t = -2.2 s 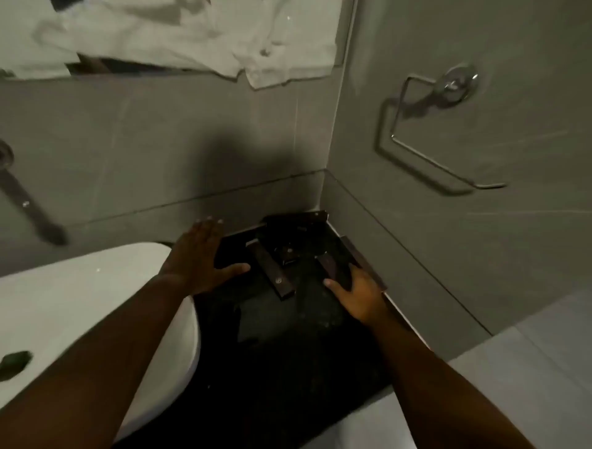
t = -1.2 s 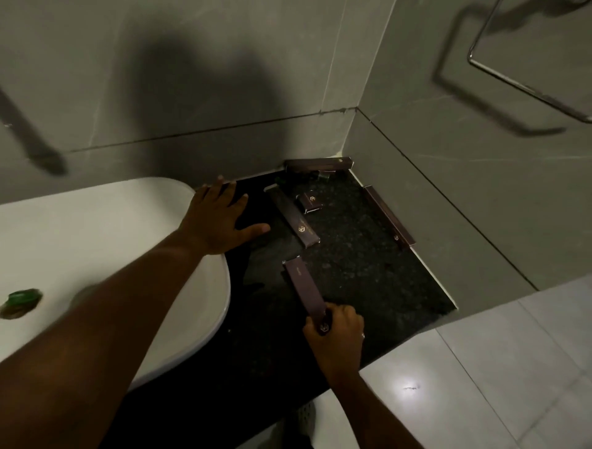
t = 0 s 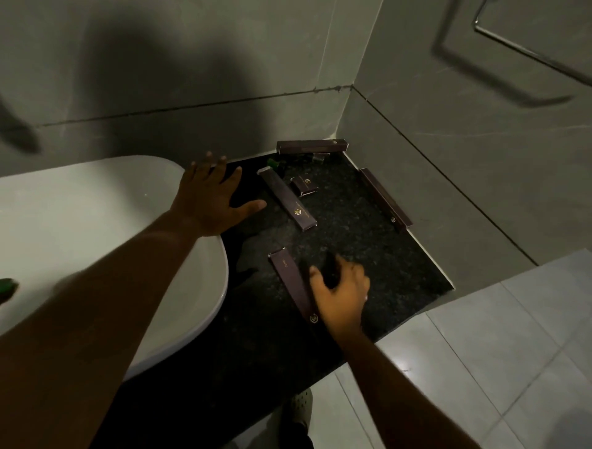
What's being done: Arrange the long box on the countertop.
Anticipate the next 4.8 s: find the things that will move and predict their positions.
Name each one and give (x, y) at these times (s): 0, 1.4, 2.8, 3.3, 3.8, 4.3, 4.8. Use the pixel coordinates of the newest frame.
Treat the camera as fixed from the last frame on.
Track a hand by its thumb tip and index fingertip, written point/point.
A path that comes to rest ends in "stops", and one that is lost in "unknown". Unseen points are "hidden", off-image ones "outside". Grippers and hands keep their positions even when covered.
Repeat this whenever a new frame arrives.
long box with white end flap: (287, 198) (341, 269) (343, 269) (343, 269) (343, 269) (343, 269) (336, 269)
slim long maroon box: (385, 198) (385, 198) (382, 192) (381, 224) (371, 242) (377, 250) (377, 250)
right hand: (313, 269)/(338, 255) (343, 304)/(359, 295) (380, 222)/(396, 205) (396, 243)/(402, 243) (378, 269)/(390, 262) (346, 286)/(369, 268) (338, 293)/(351, 274)

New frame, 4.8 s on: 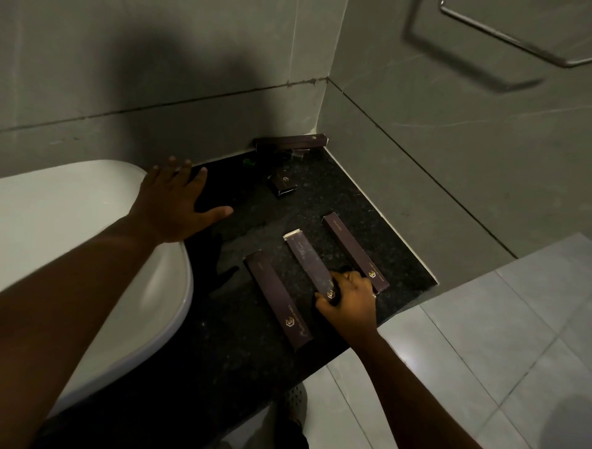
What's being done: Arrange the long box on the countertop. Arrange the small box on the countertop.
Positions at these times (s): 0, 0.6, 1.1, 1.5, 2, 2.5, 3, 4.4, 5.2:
slim long maroon box: (355, 252) (352, 247) (348, 241) (353, 246) stops
slim long maroon box: (290, 143) (290, 143) (290, 143) (290, 143) (280, 140) (360, 208) (376, 221) (369, 196) (321, 182)
small square maroon box: (283, 183) (283, 183) (283, 183) (283, 183) (283, 183) (283, 183) (283, 183) (283, 183) (241, 223)
right hand: (317, 293)/(331, 273) (355, 271)/(372, 258) (351, 254)/(376, 240) (309, 166)/(312, 141) (300, 151)/(298, 140) (364, 237)/(370, 227) (378, 248)/(386, 237) (363, 215)/(379, 201) (250, 231)/(244, 210)

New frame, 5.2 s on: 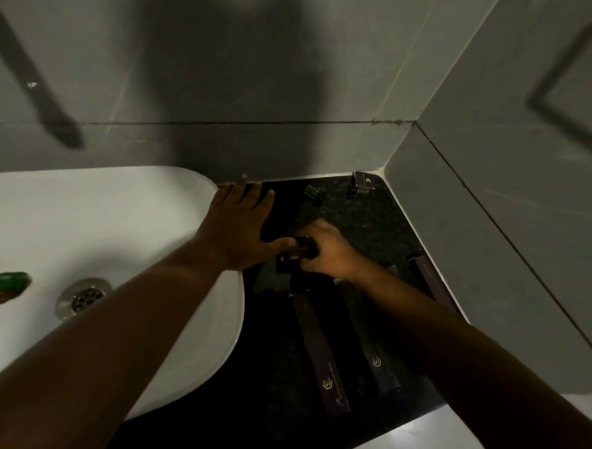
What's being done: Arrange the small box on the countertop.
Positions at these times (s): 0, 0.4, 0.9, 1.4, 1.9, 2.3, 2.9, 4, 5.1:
small square maroon box: (364, 181) (364, 181) (369, 181) (362, 174) (333, 247) stops
tiny clear bottle: (360, 192) (360, 192) (360, 192) (360, 192) (360, 192) (360, 192) (360, 192) (362, 191) (392, 232)
right hand: (301, 266)/(299, 241) (299, 281)/(286, 248) (360, 190)/(370, 193) (353, 173)/(366, 182) (342, 266)/(332, 237) (341, 269)/(330, 235) (319, 193)/(317, 188) (374, 194)/(379, 188) (401, 225)/(401, 215)

